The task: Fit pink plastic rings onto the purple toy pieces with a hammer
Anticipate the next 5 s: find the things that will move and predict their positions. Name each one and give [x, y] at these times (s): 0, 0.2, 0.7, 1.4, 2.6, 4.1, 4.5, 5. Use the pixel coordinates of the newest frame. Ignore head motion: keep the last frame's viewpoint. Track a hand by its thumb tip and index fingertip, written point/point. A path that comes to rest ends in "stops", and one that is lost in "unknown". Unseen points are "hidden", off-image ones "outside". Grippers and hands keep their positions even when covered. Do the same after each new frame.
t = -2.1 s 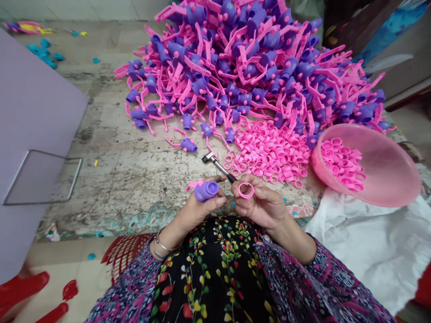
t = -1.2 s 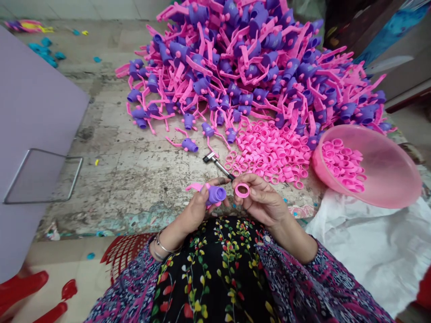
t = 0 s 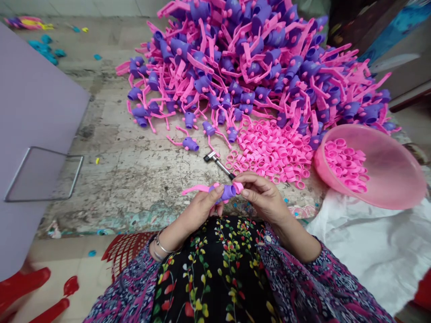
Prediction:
pink plastic ring: [238, 188] [236, 189] [233, 189] [231, 186] [232, 192] [232, 194] [232, 192] [239, 197]
left hand: [222, 186]/[225, 210] [222, 186]/[220, 214] [222, 185]/[219, 214] [220, 183]/[217, 212] [217, 184]/[221, 212] [222, 187]/[216, 213] [218, 185]/[216, 214] [227, 191]/[221, 213]
right hand: [240, 191]/[237, 181] [238, 192]/[234, 182] [234, 194]/[229, 183] [231, 190]/[227, 182] [227, 203]/[221, 185] [229, 202]/[219, 187] [228, 201]/[219, 185] [247, 168]/[225, 173]

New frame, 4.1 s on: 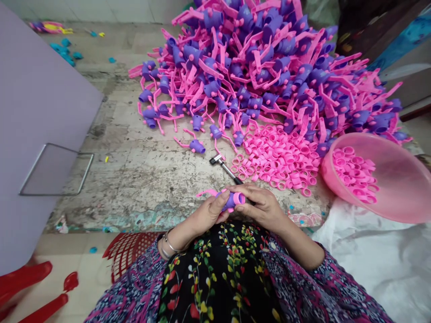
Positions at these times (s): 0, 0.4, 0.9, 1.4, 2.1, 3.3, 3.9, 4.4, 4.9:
pink plastic ring: [239, 198] [239, 196] [245, 201] [249, 206] [247, 203] [244, 197] hidden hidden hidden
left hand: [228, 191]/[222, 216] [224, 188]/[222, 217] [233, 195]/[227, 217] [241, 201]/[237, 193] [240, 197]/[235, 193] [230, 189]/[229, 209] [231, 191]/[230, 204] [238, 191]/[227, 209] [232, 193]/[223, 209]
right hand: [236, 207]/[226, 191] [235, 205]/[226, 188] [255, 173]/[232, 177] [242, 174]/[226, 183] [239, 173]/[224, 181] [254, 181]/[236, 180] [235, 188]/[228, 179] [234, 191]/[227, 176] [236, 193]/[229, 180]

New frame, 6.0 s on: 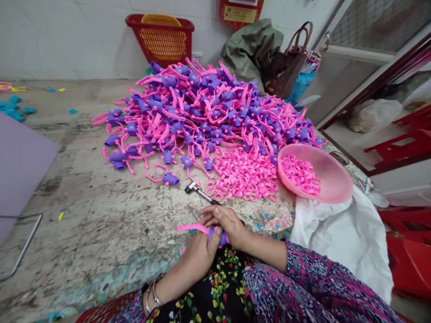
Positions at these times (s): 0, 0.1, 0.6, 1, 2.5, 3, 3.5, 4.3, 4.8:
purple toy piece with pink arms: [218, 236] [217, 235] [179, 211] [192, 214] [176, 210] [170, 206] [169, 201] [174, 194] [176, 196]
pink plastic ring: hidden hidden [183, 204] [197, 208] [182, 202] [175, 197] [173, 192] [178, 188] [180, 190]
small hammer with black handle: [207, 198] [207, 198] [211, 201] [210, 201] [218, 204] [216, 205] [221, 197] [230, 183] [216, 195]
left hand: [219, 229]/[225, 228] [218, 226]/[223, 224] [176, 203]/[185, 216] [188, 207]/[199, 221] [161, 205]/[179, 225] [157, 202]/[178, 215] [155, 194]/[171, 207] [162, 186]/[173, 200] [163, 184]/[175, 197]
right hand: [214, 209]/[201, 215] [212, 207]/[199, 216] [229, 214]/[230, 210] [224, 217]/[229, 212] [229, 215]/[228, 207] [227, 221]/[224, 209] unknown

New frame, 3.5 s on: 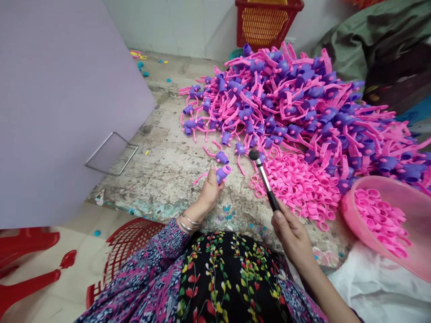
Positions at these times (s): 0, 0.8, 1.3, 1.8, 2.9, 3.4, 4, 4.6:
purple toy piece with pink arms: [221, 174] [225, 171] [226, 173] [228, 170] [234, 182] [240, 187] [243, 189] [244, 192]
pink plastic ring: [227, 169] [230, 167] [231, 169] [234, 167] [242, 176] [248, 182] [251, 184] [253, 188]
small hammer with black handle: [265, 193] [283, 185] [262, 189] [267, 185] [247, 201] [248, 202] [249, 204] [251, 205]
left hand: [214, 164]/[220, 180] [219, 160]/[223, 175] [221, 158]/[224, 174] [222, 159]/[226, 172] [227, 169]/[234, 191] [232, 175]/[240, 198] [233, 176]/[242, 201] [234, 179]/[242, 200]

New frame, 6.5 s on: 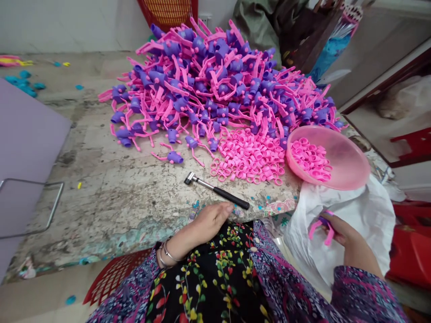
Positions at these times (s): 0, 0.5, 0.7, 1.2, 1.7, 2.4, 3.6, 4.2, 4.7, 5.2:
purple toy piece with pink arms: [191, 141] [191, 141] [191, 141] [191, 141] [191, 141] [193, 183] [192, 180] [199, 180] [116, 174] [168, 179]
left hand: [231, 207]/[235, 216] [230, 206]/[232, 219] [229, 206]/[233, 217] [228, 211]/[230, 208] [223, 207]/[225, 211] [203, 186]/[205, 184] [199, 187]/[202, 185] [206, 189]/[203, 188] [135, 176]/[127, 184] [168, 189]/[165, 189]

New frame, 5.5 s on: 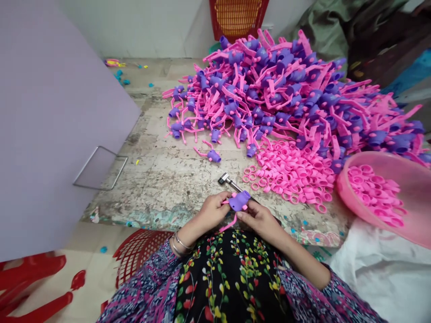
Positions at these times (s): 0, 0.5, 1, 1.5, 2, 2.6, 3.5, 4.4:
purple toy piece with pink arms: [240, 201] [252, 193] [255, 191] [255, 192] [252, 190] [233, 205] [220, 195] [234, 203]
small pink plastic stick: hidden hidden [164, 133] [162, 134] [156, 152] stops
left hand: [231, 203]/[236, 202] [223, 192]/[226, 179] [165, 142]/[163, 139] [161, 140]/[160, 141] unknown
right hand: [236, 214]/[237, 212] [240, 206]/[242, 211] [242, 202]/[245, 211] [242, 202]/[245, 211] [242, 201]/[244, 208] [231, 216]/[235, 223] [255, 188]/[256, 191] [261, 194]/[257, 186]

